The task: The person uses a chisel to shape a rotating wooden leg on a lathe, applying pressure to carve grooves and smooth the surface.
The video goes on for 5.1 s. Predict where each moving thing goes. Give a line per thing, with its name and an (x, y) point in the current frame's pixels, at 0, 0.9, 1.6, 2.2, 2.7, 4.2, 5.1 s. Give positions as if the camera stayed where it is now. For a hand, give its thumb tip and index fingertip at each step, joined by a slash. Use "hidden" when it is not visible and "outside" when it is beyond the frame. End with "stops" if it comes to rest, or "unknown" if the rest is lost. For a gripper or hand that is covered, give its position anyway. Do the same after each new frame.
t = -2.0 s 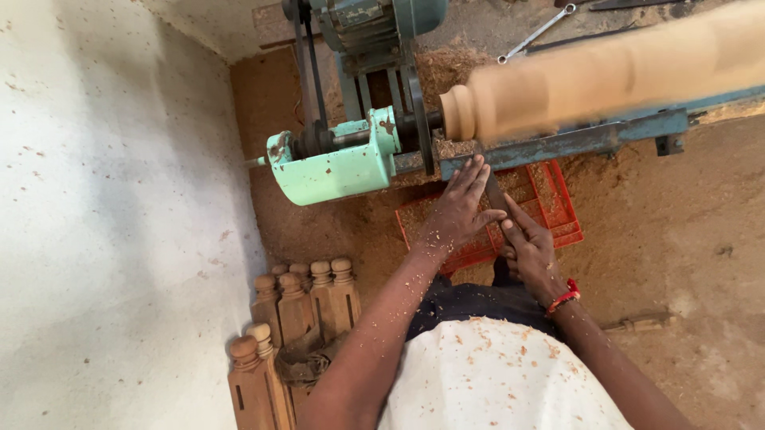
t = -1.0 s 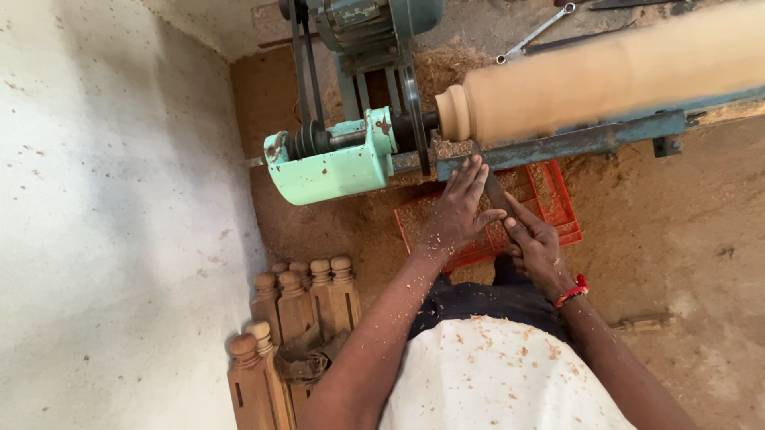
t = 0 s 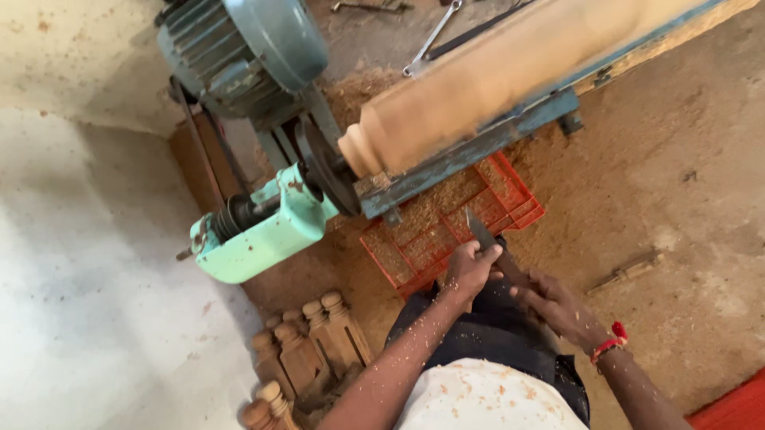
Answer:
wide flat steel chisel: (497, 256) outside outside outside outside (434, 140) (458, 256)
narrow dark steel chisel: (473, 32) (473, 32) (473, 32) (473, 25) outside (549, 197) (605, 238)
left hand: (497, 246)/(497, 253) outside outside outside outside (478, 126)/(477, 121) (471, 244)/(462, 243)
right hand: (517, 290)/(515, 289) outside outside outside outside (593, 219)/(588, 189) (614, 284)/(600, 290)

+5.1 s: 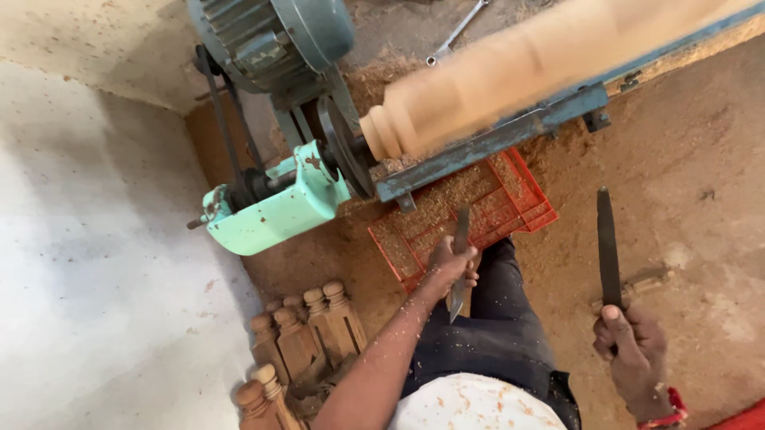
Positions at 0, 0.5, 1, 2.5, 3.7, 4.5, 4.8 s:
wide flat steel chisel: (459, 263) (455, 234) (473, 246) hidden hidden hidden hidden
narrow dark steel chisel: (610, 263) (581, 272) (521, 264) (417, 238) stops
left hand: (473, 253)/(465, 251) (455, 238)/(453, 228) (454, 244)/(455, 237) (420, 225)/(409, 186) (417, 226)/(408, 187) stops
right hand: (612, 311)/(598, 315) (600, 318)/(587, 322) (544, 299)/(536, 309) (426, 272)/(436, 234) stops

